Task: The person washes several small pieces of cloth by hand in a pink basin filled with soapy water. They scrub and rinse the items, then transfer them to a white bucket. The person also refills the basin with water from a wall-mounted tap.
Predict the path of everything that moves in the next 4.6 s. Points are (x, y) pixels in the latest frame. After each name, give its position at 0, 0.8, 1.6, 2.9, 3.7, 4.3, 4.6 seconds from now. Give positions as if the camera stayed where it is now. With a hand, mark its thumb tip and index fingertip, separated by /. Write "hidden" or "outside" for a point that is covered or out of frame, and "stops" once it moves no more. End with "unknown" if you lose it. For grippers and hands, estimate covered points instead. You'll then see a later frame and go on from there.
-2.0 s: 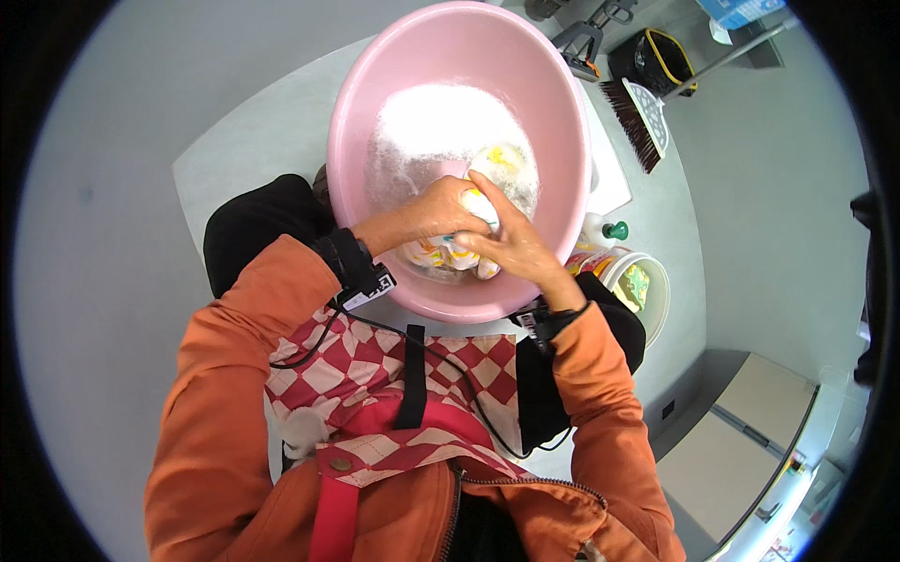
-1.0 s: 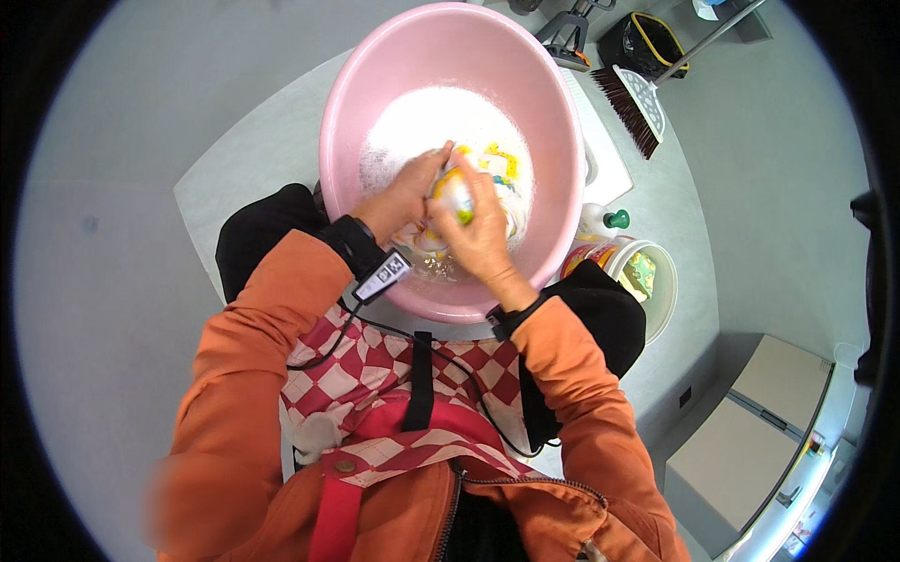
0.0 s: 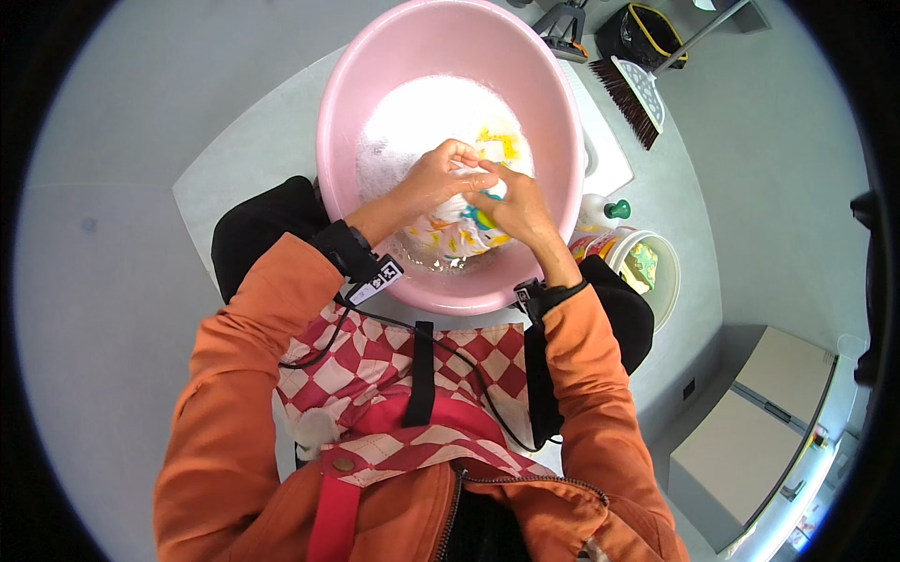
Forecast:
white cloth with colorful animal print: (467, 211) (523, 196) (460, 218) (566, 192) (481, 211) (477, 222) (483, 210)
left hand: (491, 187)/(484, 173) (449, 186)/(443, 180) (463, 236)/(461, 229) (472, 184)/(468, 158) (484, 247)/(496, 229) (478, 240)/(494, 185) (420, 189)/(420, 171)
right hand: (468, 202)/(480, 172) (621, 179)/(624, 163) (461, 228)/(467, 206) (700, 211)/(704, 194) (527, 204)/(480, 191) (505, 206)/(474, 191) (527, 194)/(489, 181)

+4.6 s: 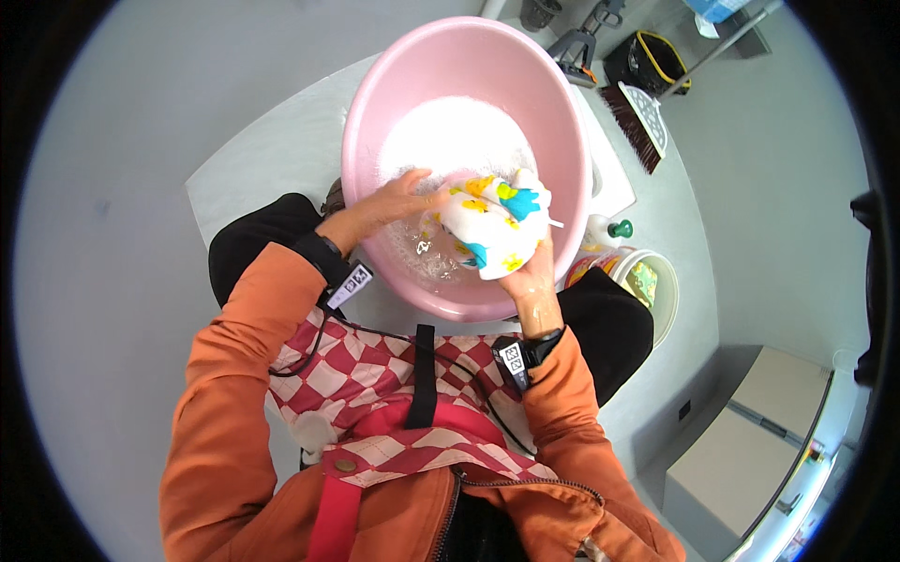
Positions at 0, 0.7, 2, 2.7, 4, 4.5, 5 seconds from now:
white cloth with colorful animal print: (495, 219) (461, 190) (456, 212) (454, 204) (450, 209) (470, 191) (465, 132)
left hand: (433, 195)/(433, 179) (432, 146)/(455, 153) (454, 166)/(446, 143) (420, 107)/(453, 129) (464, 156)/(450, 140) (496, 201)/(501, 134) (376, 78)/(409, 71)
right hand: (539, 206)/(502, 191) (483, 215)/(469, 207) (463, 223)/(446, 228) (479, 222)/(457, 218) (460, 219)/(475, 177) (495, 194)/(440, 213) (558, 137)/(524, 126)

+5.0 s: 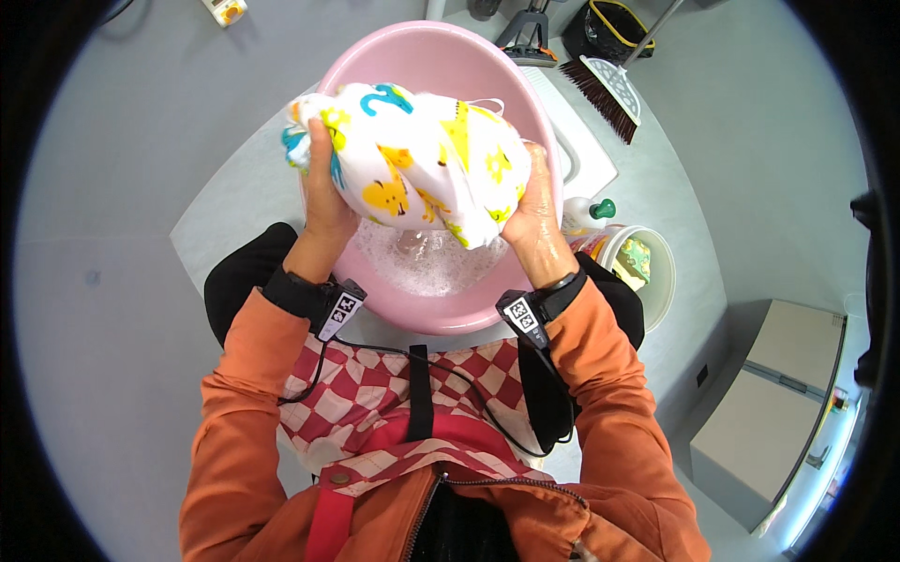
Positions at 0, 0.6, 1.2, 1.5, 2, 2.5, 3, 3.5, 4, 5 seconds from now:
white cloth with colorful animal print: (415, 157) (438, 217) (399, 161) (413, 188) (457, 178) (427, 237) (431, 263) (409, 248) (638, 215) (640, 286)
left hand: (315, 128)/(349, 108) (419, 172)/(433, 173) (378, 122)/(367, 109) (433, 196)/(403, 142) (383, 133)/(418, 137) (438, 207)/(442, 199) (451, 237)/(433, 221) (413, 198)/(405, 202) (436, 178)/(437, 179) (300, 161)/(301, 162)
right hand: (512, 140)/(476, 135) (448, 205)/(462, 185) (479, 175)/(461, 190) (464, 184)/(409, 195) (505, 156)/(522, 137) (411, 292)/(416, 271) (407, 323)/(402, 310) (413, 250)/(420, 227) (727, 219)/(723, 211) (647, 271)/(649, 258)

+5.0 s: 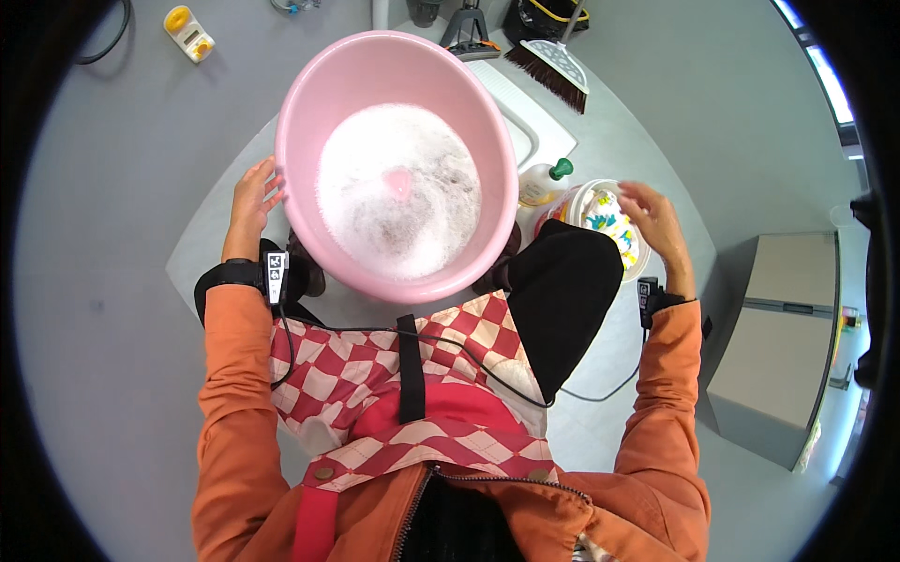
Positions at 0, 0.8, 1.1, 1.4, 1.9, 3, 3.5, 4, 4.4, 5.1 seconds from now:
pink plastic basin: (397, 167) (398, 167) (397, 167) (395, 163) (391, 198) (375, 186) (374, 181) (383, 190) (387, 191) (401, 147)
left hand: (269, 159)/(270, 162) (309, 203)/(299, 207) (307, 214)/(303, 213) (302, 218)/(300, 218) (340, 268)/(343, 277) (286, 233)/(291, 241) (250, 199)/(254, 208) (267, 226)/(273, 231) (279, 244)/(285, 248) (267, 145)/(272, 151)
right hand: (621, 203)/(621, 192) (484, 221)/(506, 193) (477, 235)/(483, 238) (478, 235)/(498, 233) (492, 210)/(506, 206) (485, 204)/(490, 219) (460, 241)/(461, 252) (476, 221)/(482, 237) (472, 230)/(476, 242) (491, 165)/(486, 184)

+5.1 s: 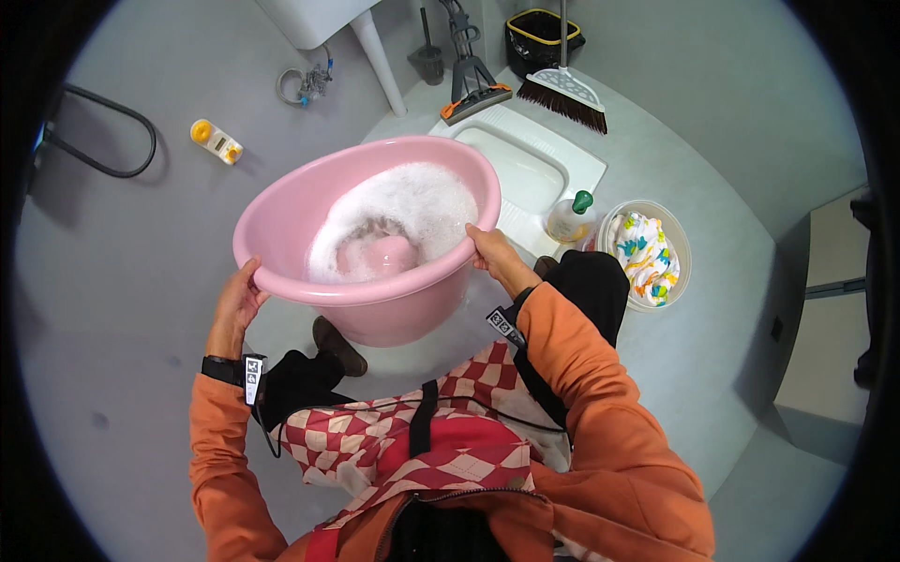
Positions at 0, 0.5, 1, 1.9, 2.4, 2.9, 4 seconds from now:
pink plastic basin: (370, 236) (389, 194) (409, 179) (428, 174) (442, 173) (428, 150) (432, 139)
left hand: (256, 258)/(264, 256) (277, 107)/(280, 108) (331, 43)/(326, 48) (395, 14)/(386, 23) (407, 16)/(397, 25) (287, 159)/(283, 173) (265, 158)/(281, 175)
right hand: (469, 221)/(467, 241) (499, 156)/(485, 170) (515, 157)/(499, 170) (534, 181)/(513, 193) (484, 142)/(495, 131) (486, 110)/(500, 112) (525, 102)/(525, 117)

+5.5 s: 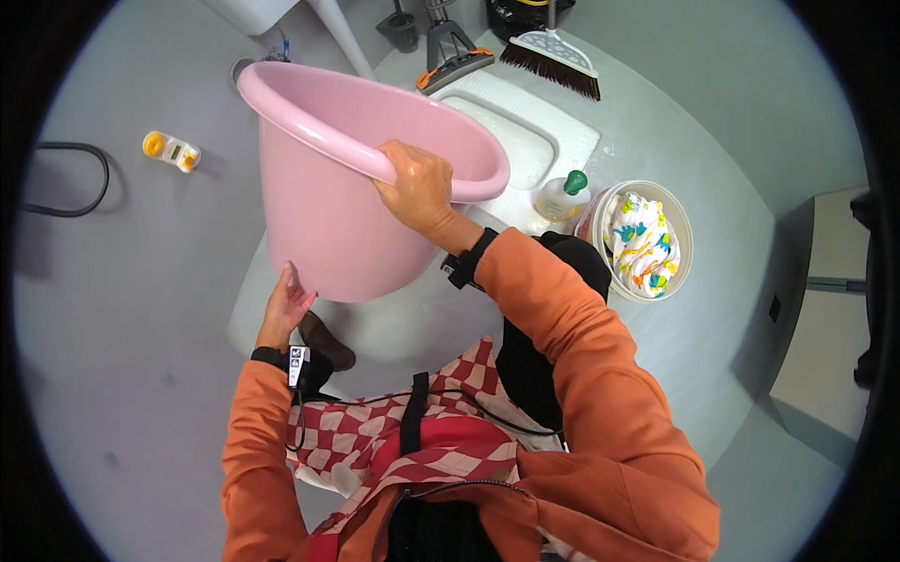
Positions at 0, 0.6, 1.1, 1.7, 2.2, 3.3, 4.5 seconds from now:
pink plastic basin: (366, 176) (322, 235) (321, 243) (261, 266) (255, 290) (226, 356) (226, 356)
left hand: (287, 266)/(302, 275) (243, 340)/(269, 320) (259, 288)/(262, 286) (200, 289)/(204, 286) (232, 341)/(237, 336) unknown
right hand: (376, 174)/(382, 160) (356, 308)/(349, 301) (375, 299)/(358, 283) (553, 281)/(560, 272) (555, 275)/(561, 276) (534, 271)/(541, 271) (540, 281)/(542, 282)

